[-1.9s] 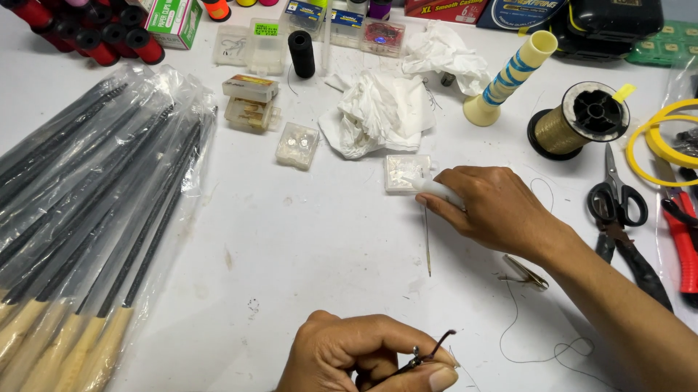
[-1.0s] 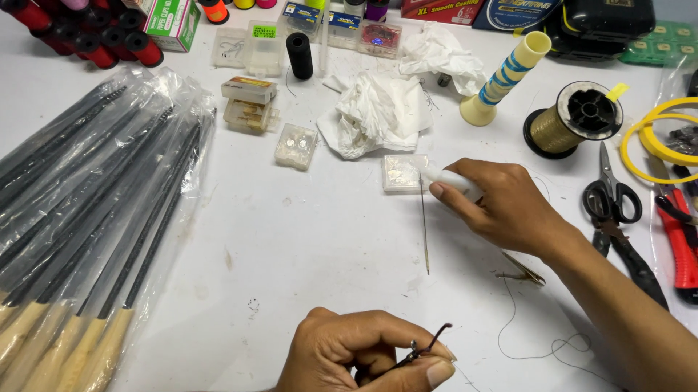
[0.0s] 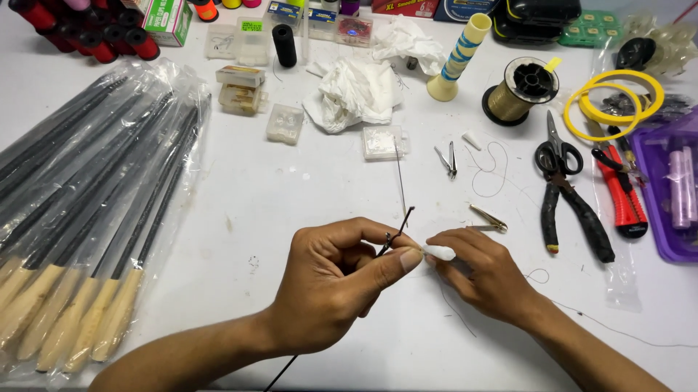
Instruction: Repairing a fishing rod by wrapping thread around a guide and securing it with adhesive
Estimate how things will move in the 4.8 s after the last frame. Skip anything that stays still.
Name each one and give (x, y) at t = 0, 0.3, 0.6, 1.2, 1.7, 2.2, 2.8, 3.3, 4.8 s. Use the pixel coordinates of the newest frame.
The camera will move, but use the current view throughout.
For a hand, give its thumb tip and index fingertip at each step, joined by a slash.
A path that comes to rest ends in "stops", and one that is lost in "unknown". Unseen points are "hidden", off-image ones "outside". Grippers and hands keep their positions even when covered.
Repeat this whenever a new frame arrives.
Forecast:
thin black fishing rod tip section: (366, 269) (367, 271) (366, 271) (365, 269) (362, 265) (360, 266) (342, 266) (337, 264) (366, 308)
small white glue bottle: (441, 253) (442, 263) (437, 266) (474, 116) (452, 100) (450, 107) stops
long metal needle: (400, 180) (400, 180) (400, 180) (400, 180) (400, 180) (400, 180) (406, 176) (418, 164) (537, 299)
left hand: (411, 258)/(411, 257) (414, 261)/(414, 259) (413, 260)/(413, 259) (410, 257)/(409, 257) (410, 247)/(408, 247) (410, 247)/(409, 248) (394, 244)/(391, 246) (391, 241)/(392, 241) (405, 275)/(405, 238)
right hand: (433, 261)/(431, 245) (429, 267)/(428, 248) (450, 262)/(429, 249) (460, 124)/(475, 131) (442, 113)/(459, 98) (420, 171)/(434, 186) (409, 186)/(416, 195) (424, 166)/(424, 171) (555, 302)/(558, 292)

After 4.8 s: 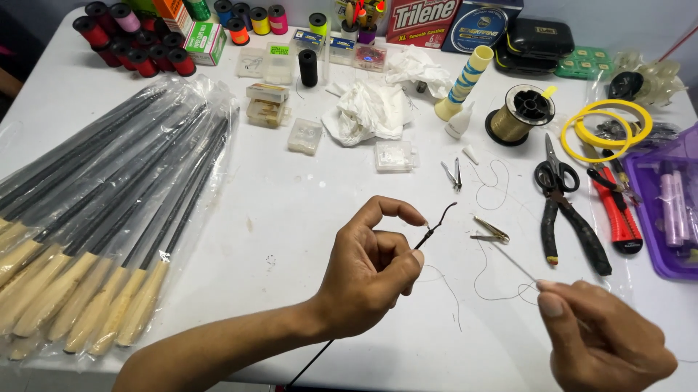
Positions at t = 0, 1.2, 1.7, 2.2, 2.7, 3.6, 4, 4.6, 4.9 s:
thin black fishing rod tip section: (382, 286) (388, 282) (388, 281) (392, 290) (366, 281) (382, 290) stops
long metal needle: (532, 280) (480, 281) (479, 281) (487, 211) (421, 171) (494, 291) (480, 284) stops
left hand: (418, 257)/(418, 227) (428, 258)/(419, 231) (427, 256)/(418, 229) (430, 270)/(426, 244) (389, 267)/(392, 269) (418, 267)/(418, 267) stops
right hand: (550, 290)/(553, 283) (505, 312)/(511, 301) (506, 310)/(510, 298) (509, 224)/(506, 225) (429, 179)/(429, 184) (519, 315)/(525, 300) (502, 303)/(509, 294) stops

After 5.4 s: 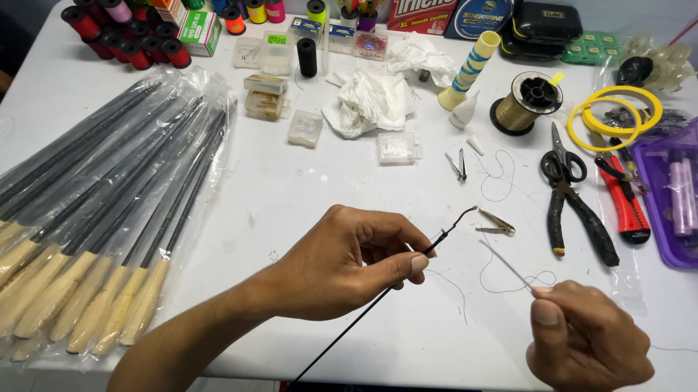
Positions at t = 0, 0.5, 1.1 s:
thin black fishing rod tip section: (386, 291) (377, 295) (369, 298)
long metal needle: (525, 283) (481, 177) (405, 178)
left hand: (424, 262)/(429, 263) (416, 267)/(418, 270) (406, 264)/(406, 270)
right hand: (544, 299)/(549, 288) (479, 199)/(479, 203) (407, 186)/(420, 198)

